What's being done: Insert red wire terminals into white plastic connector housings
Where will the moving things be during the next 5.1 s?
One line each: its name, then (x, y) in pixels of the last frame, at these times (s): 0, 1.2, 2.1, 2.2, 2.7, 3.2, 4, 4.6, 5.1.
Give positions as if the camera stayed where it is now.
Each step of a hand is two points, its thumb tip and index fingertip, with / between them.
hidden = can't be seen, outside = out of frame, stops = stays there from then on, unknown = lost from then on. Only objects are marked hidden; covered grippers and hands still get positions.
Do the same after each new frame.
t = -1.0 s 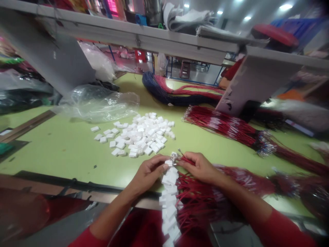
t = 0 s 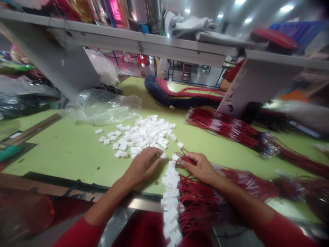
white connector housing: (163, 156) (165, 157) (167, 162) (166, 163) (167, 159) (171, 161) hidden hidden hidden
white connector housing: hidden hidden hidden hidden hidden hidden (149, 154) (164, 157) (170, 159)
left hand: (161, 158)/(163, 155) (165, 157)/(166, 151) (167, 162)/(167, 158) (167, 162)/(166, 160) (169, 159)/(166, 156) (172, 160)/(169, 158) (154, 158)/(155, 155) (165, 156)/(165, 154) (171, 159)/(171, 156)
right hand: (179, 161)/(180, 165) (179, 162)/(181, 164) (180, 164)/(181, 166) (179, 164)/(180, 166) (181, 162)/(186, 165) (183, 162)/(186, 164) (180, 161)/(183, 163) (180, 162)/(181, 163) (182, 163)/(186, 169)

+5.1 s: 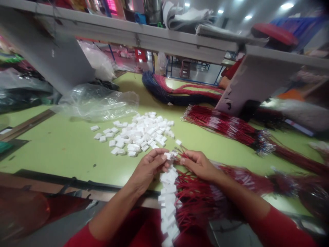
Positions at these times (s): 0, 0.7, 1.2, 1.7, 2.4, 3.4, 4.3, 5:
white connector housing: hidden hidden (156, 149) (160, 149) (164, 156) hidden hidden hidden
white connector housing: hidden hidden hidden hidden hidden (158, 139) (168, 151) (168, 155)
left hand: (169, 156)/(169, 153) (171, 163)/(169, 159) (158, 155)/(161, 151) (159, 150)/(161, 148) (164, 156)/(164, 153) (157, 146)/(163, 145) (165, 154)/(169, 149) (168, 158)/(173, 153)
right hand: (179, 160)/(183, 166) (178, 164)/(183, 170) (179, 156)/(178, 160) (178, 157)/(181, 161) (178, 157)/(181, 164) (180, 153)/(184, 161) (179, 156)/(184, 158) (179, 158)/(184, 160)

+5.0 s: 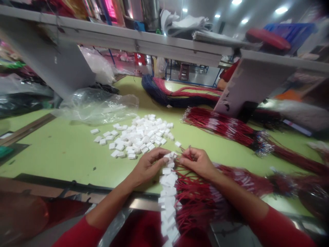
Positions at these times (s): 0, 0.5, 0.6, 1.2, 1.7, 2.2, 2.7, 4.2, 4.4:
white connector housing: hidden hidden hidden hidden hidden (166, 144) (168, 152) hidden hidden
left hand: (167, 160)/(172, 155) (168, 161)/(172, 158) (168, 161)/(172, 157) (168, 162)/(173, 159) (167, 153)/(168, 152) (164, 145)/(167, 143) (166, 156)/(170, 151) (164, 141)/(168, 143) (162, 143)/(168, 142)
right hand: (178, 160)/(183, 161) (180, 164)/(182, 166) (179, 165)/(182, 166) (179, 166)/(184, 168) (179, 156)/(183, 161) (181, 152)/(183, 158) (179, 156)/(180, 164) stops

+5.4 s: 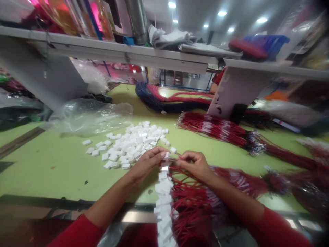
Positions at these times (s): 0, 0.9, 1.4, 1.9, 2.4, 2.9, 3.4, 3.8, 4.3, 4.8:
red wire bundle with white connectors: (211, 198) (211, 199) (211, 199) (211, 199) (212, 198) (214, 196) (212, 198) (211, 199) (217, 196) (218, 196)
white connector housing: (167, 156) (167, 161) (166, 160) (168, 160) (171, 162) hidden hidden hidden hidden hidden
white connector housing: hidden hidden hidden hidden hidden (169, 142) (168, 155) (169, 162) hidden hidden
left hand: (167, 153)/(168, 155) (168, 156)/(167, 162) (168, 155)/(166, 161) (168, 156)/(168, 158) (171, 159)/(173, 161) (168, 144)/(169, 145) (169, 152)/(168, 154) (171, 159)/(169, 162) (169, 155)/(167, 150) (212, 206)/(207, 169)
right hand: (177, 162)/(179, 163) (179, 162)/(178, 166) (178, 163)/(178, 167) (176, 165)/(179, 170) (175, 163)/(177, 169) (179, 156)/(180, 158) (177, 160)/(177, 162) (177, 165)/(177, 169) (209, 166)/(208, 146) (231, 200)/(225, 164)

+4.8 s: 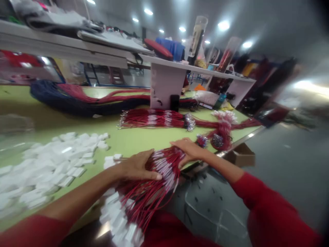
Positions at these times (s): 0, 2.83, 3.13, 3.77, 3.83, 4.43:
red wire bundle with white connectors: (166, 169) (226, 120) stops
red wire bundle with bare terminals: (159, 121) (162, 124) (167, 133) (166, 156) (167, 155) (162, 163)
left hand: (160, 178)/(157, 154) (153, 161)/(151, 157) (162, 132)/(164, 136) (159, 157)/(160, 153) (158, 156)/(159, 152) (145, 155)/(149, 151)
right hand: (178, 167)/(169, 144) (177, 133)/(177, 130) (188, 140)/(186, 137) (175, 157)/(167, 140) (166, 152)/(161, 138) (150, 152)/(159, 154)

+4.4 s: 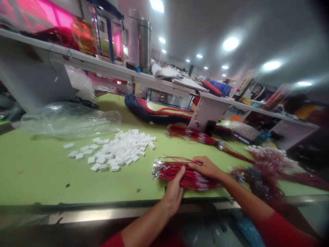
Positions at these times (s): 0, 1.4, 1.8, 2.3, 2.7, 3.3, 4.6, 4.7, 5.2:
red wire bundle with bare terminals: (196, 178) (196, 164) (196, 163) stops
white connector housing: hidden hidden hidden hidden (143, 157) (143, 157) (143, 157) (143, 157) (147, 165)
left hand: (184, 164)/(187, 162) (165, 184)/(166, 169) (169, 159)/(175, 156) (156, 141)/(158, 136) (144, 151)/(145, 154) (156, 169)/(156, 174) (153, 171)/(150, 184) (150, 168)/(148, 178) (145, 168)/(147, 164)
right hand: (188, 163)/(192, 168) (170, 173)/(165, 170) (168, 185)/(174, 184) (163, 158)/(164, 165) (161, 162)/(162, 170) (159, 170)/(161, 176) (160, 172)/(160, 173) (160, 172)/(161, 174) (161, 168)/(161, 173)

